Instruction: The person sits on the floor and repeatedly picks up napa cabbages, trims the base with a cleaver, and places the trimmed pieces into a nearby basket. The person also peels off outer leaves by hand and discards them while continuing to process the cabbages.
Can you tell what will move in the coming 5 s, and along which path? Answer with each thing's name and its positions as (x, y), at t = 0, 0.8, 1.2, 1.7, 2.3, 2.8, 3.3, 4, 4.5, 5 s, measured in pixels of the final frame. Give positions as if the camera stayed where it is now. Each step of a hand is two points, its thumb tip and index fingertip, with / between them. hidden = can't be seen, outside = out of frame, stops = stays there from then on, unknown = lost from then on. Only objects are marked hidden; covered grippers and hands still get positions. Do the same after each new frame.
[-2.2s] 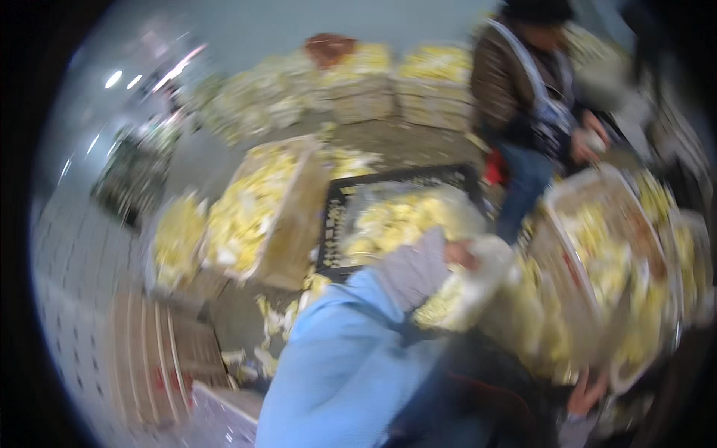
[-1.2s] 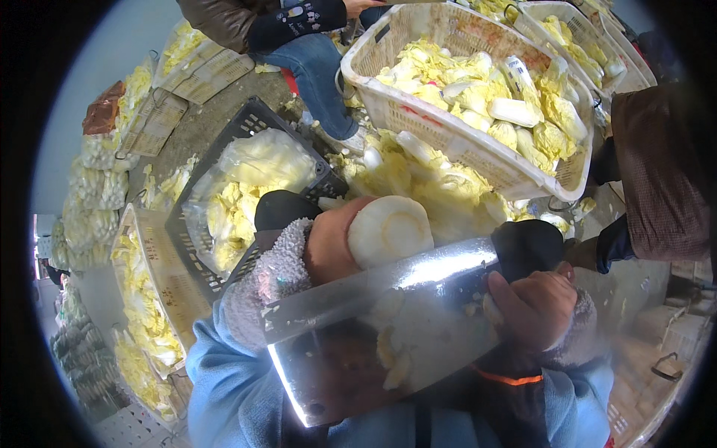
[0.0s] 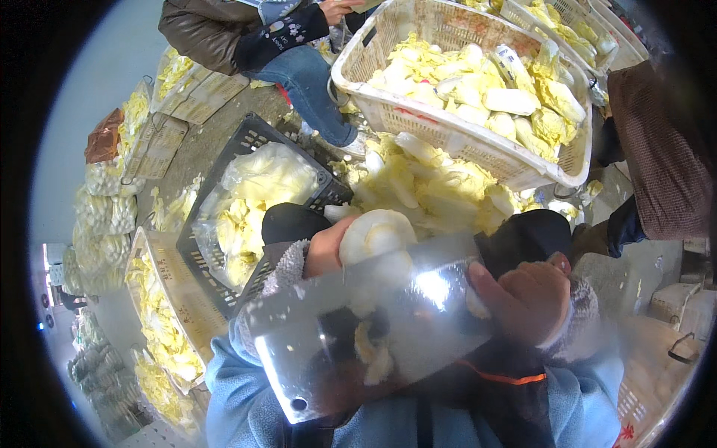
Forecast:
steel cleaver: (370, 325) (352, 305) (440, 197) hidden hidden hidden hidden hidden hidden hidden
napa cabbage: (378, 241) (369, 246) (343, 233) (425, 170) (474, 137) (488, 156) (539, 159) (542, 200) (543, 222) (502, 218)
cabbage leaf: hidden hidden hidden hidden hidden (389, 154) (359, 163) hidden hidden hidden
left hand: (389, 290)/(390, 230) (417, 275)/(405, 220) (368, 279)/(352, 191) (412, 252)/(402, 156) (461, 184)/(460, 155) (434, 189)/(437, 161) (369, 191)/(366, 180) (348, 222)/(347, 211) (344, 207)/(349, 192) (397, 220)/(401, 143)
right hand: (489, 292)/(469, 264) (476, 278)/(457, 251) (459, 249)/(464, 233) (473, 154)/(431, 136) (493, 138)/(474, 121) (519, 127)/(487, 117) (567, 155)/(549, 150) (488, 224)/(501, 209) (538, 231)/(542, 214) (493, 267)/(503, 176)

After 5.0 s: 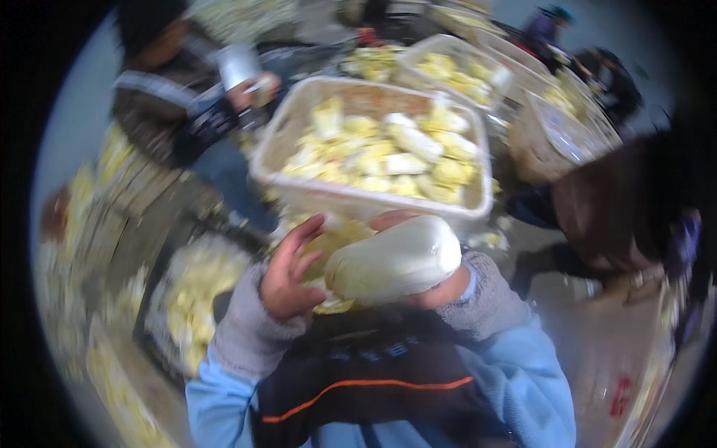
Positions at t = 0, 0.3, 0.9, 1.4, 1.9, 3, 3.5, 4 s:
napa cabbage: (392, 261) (261, 304) (192, 322) (186, 336) (188, 331) hidden hidden hidden
napa cabbage: hidden hidden hidden hidden hidden (426, 184) (397, 165) (293, 257)
left hand: (316, 283)/(312, 223) (251, 320)/(267, 290) (199, 301)/(200, 301) (188, 344)/(178, 344) (189, 342)/(173, 331) (140, 345)/(134, 340) (212, 297)/(204, 282) (294, 266)/(299, 226)
right hand: (398, 300)/(384, 230) (302, 310)/(262, 300) (360, 287)/(340, 268) (369, 294)/(353, 276) (371, 297)/(359, 279) (431, 184)/(434, 170) (391, 178)/(394, 156) (373, 278)/(384, 262)

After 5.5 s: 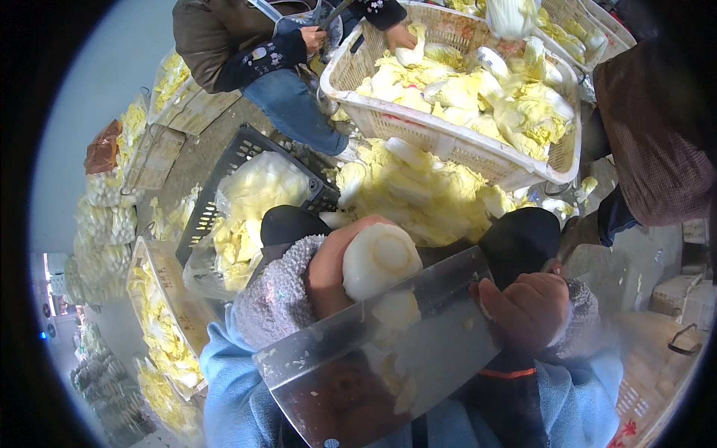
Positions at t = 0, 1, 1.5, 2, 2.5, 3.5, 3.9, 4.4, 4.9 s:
steel cleaver: (381, 347) (372, 367) (327, 322) hidden hidden hidden hidden hidden hidden
napa cabbage: (381, 261) (390, 284) (381, 252) (354, 171) (445, 159) (349, 132) (391, 126) (397, 155) (405, 133)
left hand: (402, 288)/(402, 248) (395, 332)/(412, 264) (423, 301)/(432, 238) (370, 220)/(349, 131) (409, 213)/(422, 146) (348, 163)/(383, 125) (405, 172)/(408, 130) (377, 184)/(426, 145) (392, 136)/(391, 117)
right hand: (487, 295)/(480, 283) (478, 314)/(470, 296) (473, 281)/(465, 262) (439, 228)/(445, 224) (466, 148)/(468, 115) (447, 162)/(461, 136) (408, 168)/(403, 134) (423, 180)/(414, 137) (432, 167)/(427, 143)

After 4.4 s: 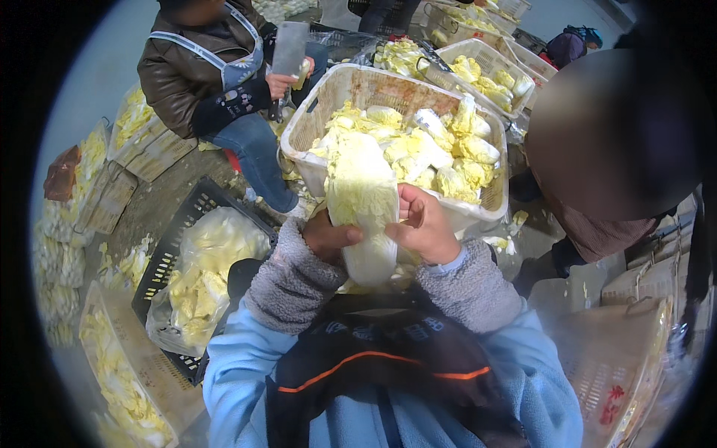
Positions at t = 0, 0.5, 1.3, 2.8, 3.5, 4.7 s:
napa cabbage: (363, 207) (363, 189) (418, 191) (237, 252) (182, 297) hidden
left hand: (355, 229)/(385, 198) (357, 192)/(352, 176) (407, 205)/(406, 194) (229, 252)/(221, 243) (182, 295)/(169, 283) (288, 243)/(285, 230)
right hand: (385, 227)/(375, 192) (387, 217)/(380, 198) (444, 190)/(416, 176) (438, 262)/(436, 255) (294, 259)/(280, 231) (389, 150)/(394, 131)

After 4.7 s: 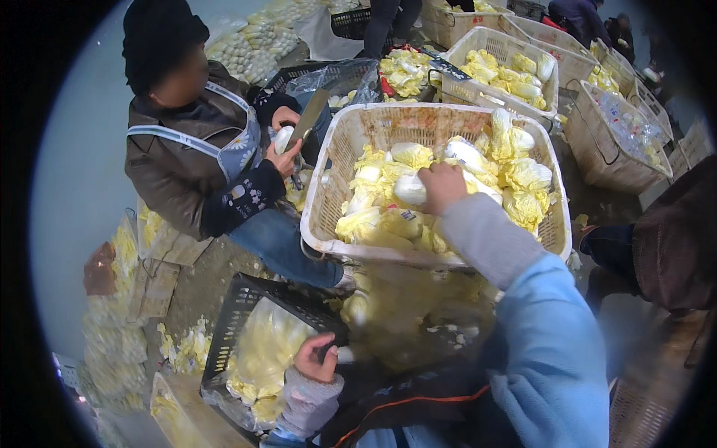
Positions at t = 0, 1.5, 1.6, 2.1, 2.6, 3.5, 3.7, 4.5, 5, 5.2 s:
napa cabbage: (417, 190) (472, 359) (465, 340) (317, 432) (343, 387) (364, 398) (365, 391) (342, 349) (306, 408) (325, 430)
cabbage leaf: hidden (344, 326) (370, 336) hidden hidden hidden hidden hidden hidden hidden
left hand: (336, 349)/(330, 337) (371, 349)/(343, 303) (393, 347)/(350, 298) outside/(335, 405) (357, 421)/(339, 359) (361, 415)/(360, 351) (365, 408)/(362, 359) (340, 351)/(339, 305) (296, 425)/(300, 360) (306, 447)/(313, 371)
right hand: (425, 206)/(426, 181) (487, 382)/(452, 340) (464, 373)/(454, 319) (446, 372)/(451, 354) (386, 404)/(378, 371) (387, 412)/(382, 379) (382, 394)/(379, 366) (383, 324)/(377, 315) (447, 348)/(453, 339) (454, 372)/(459, 360)

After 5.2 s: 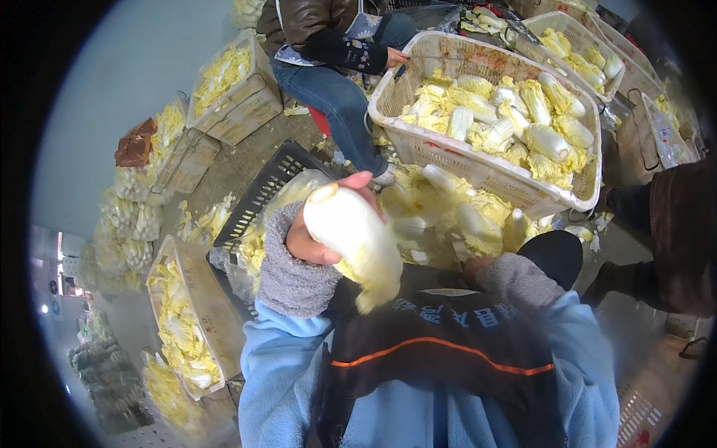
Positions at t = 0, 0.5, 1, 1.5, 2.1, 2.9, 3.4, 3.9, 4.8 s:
steel cleaver: hidden (479, 218) (363, 312) (372, 357) (384, 371) (382, 366) (460, 226) hidden hidden
napa cabbage: (353, 241) (324, 245) (355, 259) (384, 272) (397, 291) (410, 303) (372, 271) (392, 259) (361, 244)
left hand: (323, 259)/(367, 172) (276, 256)/(346, 209) (331, 257)/(392, 204) (401, 312)/(418, 262) (413, 329)/(421, 279) (419, 322)/(425, 287) (367, 313)/(402, 265) (381, 285)/(425, 242) (355, 246)/(387, 215)
right hand: (465, 286)/(472, 277) (514, 286)/(504, 260) (486, 282)/(493, 254) (491, 307)/(474, 286) (494, 316)/(480, 298) (487, 327)/(466, 300) (494, 261)/(493, 246) (408, 212)/(406, 199) (489, 185)/(470, 154)

